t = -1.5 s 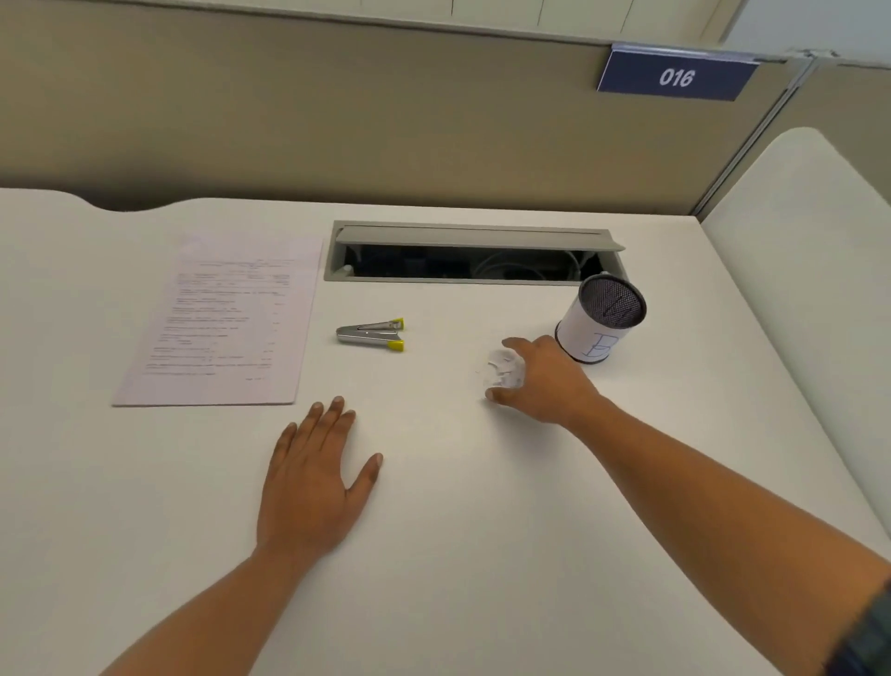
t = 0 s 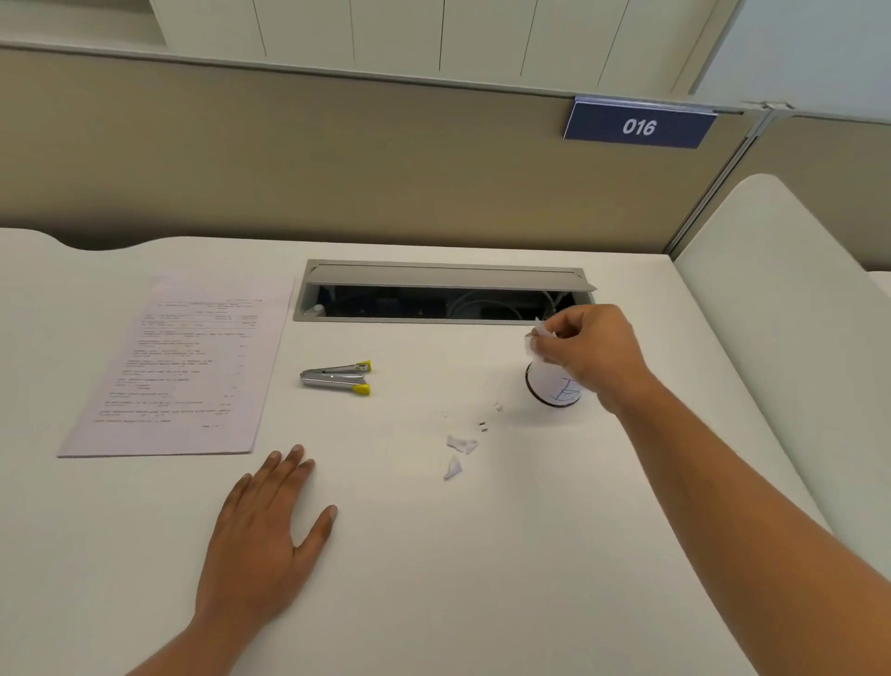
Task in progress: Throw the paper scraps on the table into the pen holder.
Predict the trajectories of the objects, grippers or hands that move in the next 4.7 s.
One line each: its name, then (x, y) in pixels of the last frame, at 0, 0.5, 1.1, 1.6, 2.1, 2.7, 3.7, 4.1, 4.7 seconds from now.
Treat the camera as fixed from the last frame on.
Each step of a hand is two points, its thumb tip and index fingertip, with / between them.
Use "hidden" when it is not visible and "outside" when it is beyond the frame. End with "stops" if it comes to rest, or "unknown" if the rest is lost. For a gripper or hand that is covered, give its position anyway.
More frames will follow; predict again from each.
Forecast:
bunch of white paper scraps: (537, 336) (571, 328) hidden hidden hidden hidden hidden hidden hidden
small white paper scraps: (459, 452) (459, 452) (459, 452) (459, 452) (461, 451) (462, 451) (459, 446) (488, 420) (580, 341)
right hand: (529, 337)/(538, 340) (575, 330)/(578, 326) (586, 331)/(576, 329) (535, 356)/(522, 346) (439, 428)/(462, 391) (477, 423)/(479, 411) (465, 447)/(453, 448) (487, 420)/(488, 411) (586, 339)/(580, 335)

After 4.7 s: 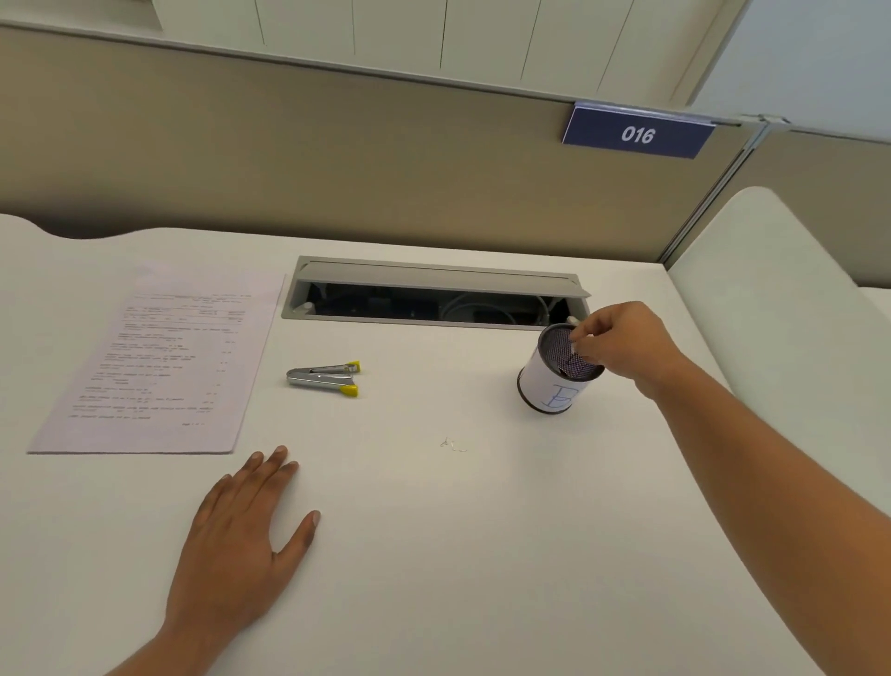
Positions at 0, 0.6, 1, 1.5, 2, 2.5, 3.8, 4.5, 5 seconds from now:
tiny white paper bits: (452, 445) (452, 445) (452, 445) hidden hidden hidden (569, 321) hidden hidden
right hand: (579, 346)/(573, 342) (586, 334)/(573, 326) (539, 355)/(531, 340) (458, 445)/(456, 443) (445, 442)/(452, 437) (452, 438)/(446, 435) (583, 336)/(569, 330) (447, 452)/(451, 444) (453, 448)/(450, 438)

